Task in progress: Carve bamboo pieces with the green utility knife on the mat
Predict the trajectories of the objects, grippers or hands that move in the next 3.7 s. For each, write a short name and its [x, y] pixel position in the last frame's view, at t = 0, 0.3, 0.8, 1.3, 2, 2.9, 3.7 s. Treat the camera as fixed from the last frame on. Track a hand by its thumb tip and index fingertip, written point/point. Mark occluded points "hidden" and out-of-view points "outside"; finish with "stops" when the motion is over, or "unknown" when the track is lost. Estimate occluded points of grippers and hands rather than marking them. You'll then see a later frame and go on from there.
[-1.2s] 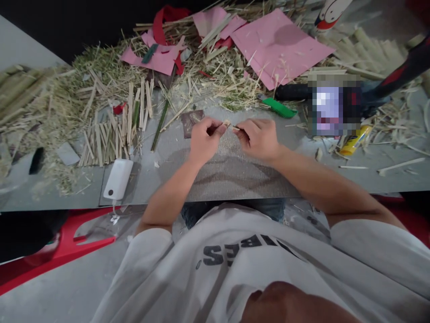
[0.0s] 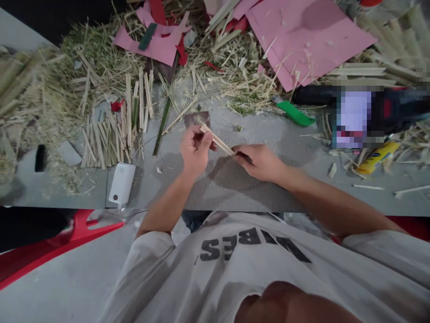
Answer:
pale bamboo strips: [218, 141] [229, 136] [230, 142] [232, 138] [242, 128] [243, 130] [226, 151]
left hand: [211, 133]/[207, 135] [187, 127]/[189, 127] [216, 141]/[213, 138] [213, 138]/[209, 141] [209, 132]/[205, 139] [215, 137]/[215, 139] [213, 143]/[212, 146]
right hand: [235, 158]/[229, 154] [244, 149]/[240, 149] [250, 146]/[243, 143] [254, 136]/[251, 131] [268, 122]/[269, 123] [264, 120]/[269, 126] [239, 158]/[240, 158]

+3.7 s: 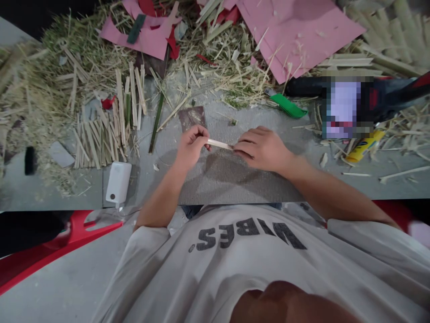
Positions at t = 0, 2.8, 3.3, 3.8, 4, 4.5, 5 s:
green utility knife: [288, 106] [288, 106] [288, 106] [288, 106] [288, 106] [281, 99] [292, 92]
short green bamboo piece: hidden [225, 106] [231, 114] [241, 125] [230, 138] [218, 143] [215, 153]
right hand: [234, 152]/[235, 151] [238, 112]/[241, 111] [247, 114]/[248, 114] [243, 127]/[247, 129] [229, 142]/[233, 143] [277, 104]/[283, 94] [246, 123]/[249, 124]

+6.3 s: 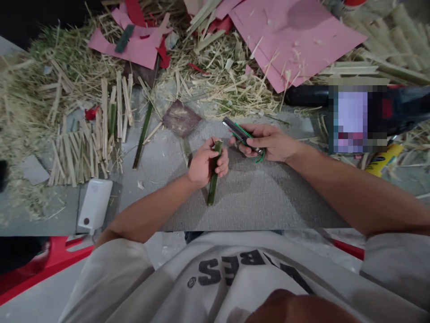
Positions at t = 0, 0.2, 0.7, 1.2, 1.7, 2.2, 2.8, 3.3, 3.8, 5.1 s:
green utility knife: [245, 138] [242, 146] [240, 144] [247, 150] [253, 173] [250, 174] [245, 174] [247, 176] stops
left hand: [222, 154]/[219, 148] [221, 156]/[217, 151] [218, 153]/[216, 148] [220, 156]/[218, 151] [247, 173]/[224, 161] [249, 171]/[228, 167] [248, 167]/[226, 168] [247, 172]/[222, 163] [244, 177]/[224, 167] [244, 176]/[225, 169]
right hand: [245, 144]/[235, 140] [242, 147]/[239, 151] [238, 143]/[237, 146] [244, 136]/[239, 149] [235, 166]/[239, 176] [233, 164]/[236, 175] [232, 163]/[243, 177] [232, 165]/[241, 178] stops

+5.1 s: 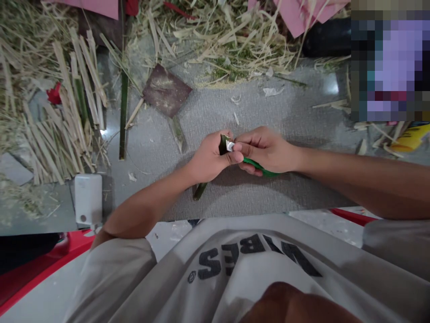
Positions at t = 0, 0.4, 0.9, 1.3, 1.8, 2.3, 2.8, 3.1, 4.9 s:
green utility knife: [253, 162] [257, 161] [257, 160] [252, 158] [262, 160] [246, 160] [251, 156] [251, 156] [387, 37]
left hand: [248, 162]/[224, 152] [258, 165]/[225, 153] [254, 167]/[222, 152] [252, 152]/[226, 155] [254, 159]/[228, 151] [250, 149]/[223, 148] [248, 144]/[225, 142] [243, 144]/[223, 141] [242, 144]/[224, 140]
right hand: [229, 149]/[242, 163] [234, 147]/[248, 160] [232, 150]/[247, 164] [233, 137]/[247, 154] [231, 150]/[247, 161] [223, 147]/[245, 164] [237, 138]/[245, 152] [237, 142]/[242, 154] [327, 70]/outside

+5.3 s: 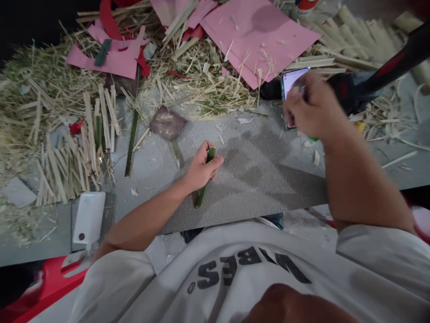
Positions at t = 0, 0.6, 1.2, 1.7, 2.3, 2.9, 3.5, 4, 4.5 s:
green utility knife: [304, 94] [222, 155] [246, 157] [246, 158] [246, 160] [238, 164] [239, 162] [246, 160] [238, 161]
short green bamboo piece: [205, 177] [204, 178] [212, 171] stops
left hand: [225, 156]/[211, 156] [214, 153]/[210, 151] [223, 148]/[216, 143] [239, 154]/[222, 150] [237, 150]/[222, 151] [233, 150]/[218, 153] [234, 146]/[220, 154] [239, 148]/[221, 151] [234, 147]/[217, 152]
right hand: [280, 92]/[284, 100] [215, 149]/[225, 157] [223, 147]/[231, 160] [224, 152]/[232, 164] [224, 155]/[231, 164] [218, 151]/[231, 162] [218, 149]/[231, 159] [220, 155]/[231, 163] [217, 148]/[232, 158]

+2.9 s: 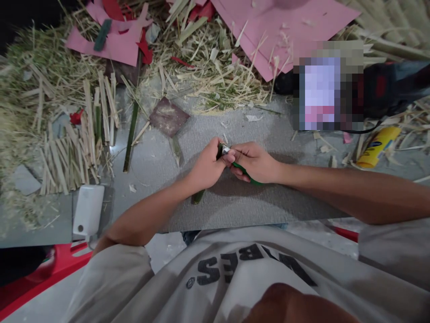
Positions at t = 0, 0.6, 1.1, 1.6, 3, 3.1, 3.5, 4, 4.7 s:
green utility knife: [242, 169] [243, 166] [250, 165] [242, 165] [242, 168] [244, 166] [250, 161] [251, 164] [244, 168]
left hand: [238, 152]/[221, 153] [239, 147]/[223, 155] [244, 151]/[224, 151] [238, 148]/[220, 152] [238, 148]/[221, 152] [238, 147]/[219, 150] [244, 150]/[223, 162] [245, 152]/[230, 166] [241, 149]/[224, 163]

